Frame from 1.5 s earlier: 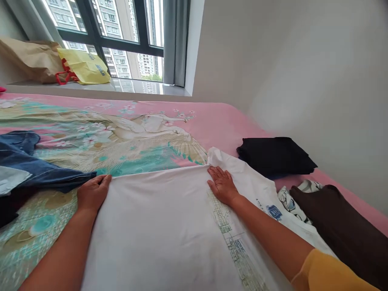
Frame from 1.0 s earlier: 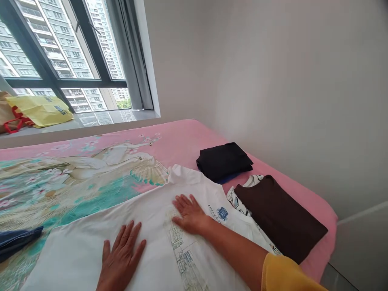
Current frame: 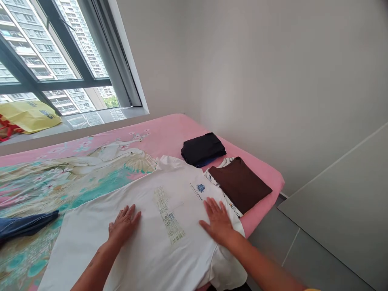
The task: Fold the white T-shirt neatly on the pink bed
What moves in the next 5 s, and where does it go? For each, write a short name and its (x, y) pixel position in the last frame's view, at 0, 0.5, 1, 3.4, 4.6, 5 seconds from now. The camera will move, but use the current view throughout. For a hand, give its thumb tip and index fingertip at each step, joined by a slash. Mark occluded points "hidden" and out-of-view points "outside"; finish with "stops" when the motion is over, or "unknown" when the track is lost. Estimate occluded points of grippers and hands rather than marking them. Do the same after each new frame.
white T-shirt: (149, 226) (146, 232) (155, 247) (153, 207) stops
stack of folded brown and patterned shirts: (238, 184) (238, 184) (238, 184) (236, 181) (248, 171) (252, 173)
left hand: (138, 214)/(134, 207) (172, 264)/(167, 240) outside (247, 218)/(251, 225) (248, 170)/(238, 169) (281, 211)/(271, 204)
right hand: (200, 222)/(204, 203) (210, 224)/(213, 205) (228, 233)/(227, 215) (257, 182)/(258, 179) (270, 172)/(268, 171) (272, 173)/(272, 172)

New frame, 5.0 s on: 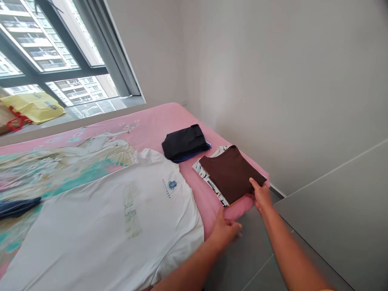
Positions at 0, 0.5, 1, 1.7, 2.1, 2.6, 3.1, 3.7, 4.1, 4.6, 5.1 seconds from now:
white T-shirt: (112, 224) (112, 224) (111, 228) (115, 211) (117, 208) (110, 227) (107, 231) (106, 244) (111, 246) (101, 258) (95, 266)
right hand: (249, 177)/(252, 175) (209, 248)/(211, 245) (200, 222)/(200, 229) (200, 231)/(199, 237) (203, 236)/(204, 250) (206, 228)/(202, 223) (188, 207)/(193, 191) (159, 228)/(161, 209) (188, 220)/(194, 203) (163, 247)/(169, 224) (196, 271)/(212, 243)

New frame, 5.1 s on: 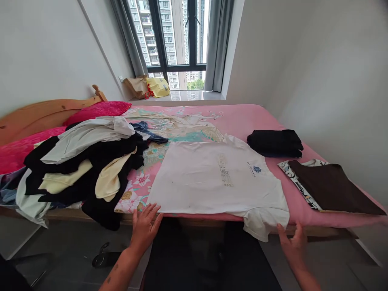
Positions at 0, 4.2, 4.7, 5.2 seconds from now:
left hand: (162, 215)/(162, 206) (155, 194)/(147, 200) (153, 196)/(147, 199) (185, 189)/(190, 186)
right hand: (279, 222)/(293, 217) (279, 201)/(281, 203) (285, 201)/(289, 204) (230, 201)/(225, 201)

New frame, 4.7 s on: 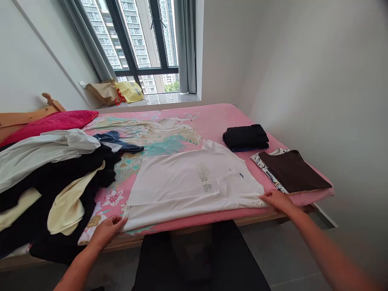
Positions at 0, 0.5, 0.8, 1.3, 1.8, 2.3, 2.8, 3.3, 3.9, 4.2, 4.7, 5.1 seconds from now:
white T-shirt: (193, 184) (193, 183) (191, 183) (191, 182) (193, 184) (191, 184) (192, 180) (195, 176) (198, 171) (198, 170) (196, 172) (195, 176)
left hand: (127, 218)/(121, 222) (164, 202)/(169, 197) (182, 202)/(180, 200) (178, 202)/(173, 203) (131, 203)/(133, 200) (166, 219)/(167, 204) (201, 218)/(205, 203) (223, 191)/(221, 182) (232, 169)/(228, 171) (228, 171)/(225, 174) (223, 174)/(221, 168) (206, 207)/(208, 197)
right hand: (260, 195)/(264, 197) (209, 207)/(204, 207) (195, 216)/(189, 214) (195, 218)/(189, 213) (202, 216)/(196, 212) (213, 215)/(208, 205) (237, 208)/(235, 197) (264, 193)/(265, 196) (266, 194)/(262, 193) (265, 192)/(263, 191) (267, 193)/(266, 191) (242, 194)/(236, 187)

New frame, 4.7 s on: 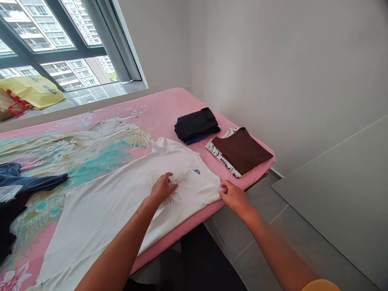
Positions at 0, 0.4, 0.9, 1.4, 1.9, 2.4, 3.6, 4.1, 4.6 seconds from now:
white T-shirt: (136, 198) (136, 204) (140, 210) (140, 211) (138, 215) (135, 214) (144, 207) (137, 213) (144, 231)
left hand: (175, 185)/(172, 177) (158, 239)/(160, 222) (86, 265)/(96, 258) outside outside outside/(85, 280) outside/(56, 284) outside outside
right hand: (222, 190)/(222, 187) (197, 204)/(190, 197) (182, 210)/(173, 209) (167, 216)/(167, 216) (167, 218)/(159, 216) (147, 248)/(140, 251) (192, 188)/(193, 176) (195, 195)/(198, 187) (235, 264)/(230, 257)

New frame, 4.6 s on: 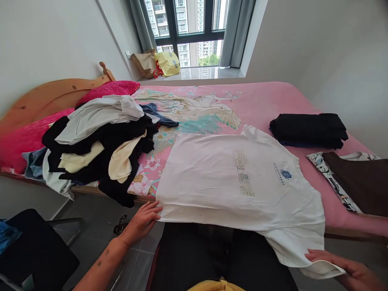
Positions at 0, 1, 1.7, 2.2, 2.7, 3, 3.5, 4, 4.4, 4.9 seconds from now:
white T-shirt: (233, 179) (231, 180) (231, 177) (229, 179) (228, 178) (225, 178) (227, 179) (227, 165) (225, 165) (224, 159)
left hand: (155, 218)/(158, 221) (156, 215)/(159, 218) (196, 214)/(196, 212) (196, 217)/(192, 213) (168, 211)/(169, 204) (159, 216)/(158, 214) (155, 211)/(153, 217) (166, 174)/(163, 177) (166, 181)/(159, 179) (248, 170)/(245, 165)
right hand: (319, 266)/(309, 257) (321, 266)/(313, 262) (236, 234)/(232, 226) (221, 222)/(223, 221) (266, 222)/(264, 217) (299, 245)/(301, 242) (331, 255)/(329, 255) (324, 178)/(318, 181) (314, 206)/(319, 213) (319, 214)/(316, 208)

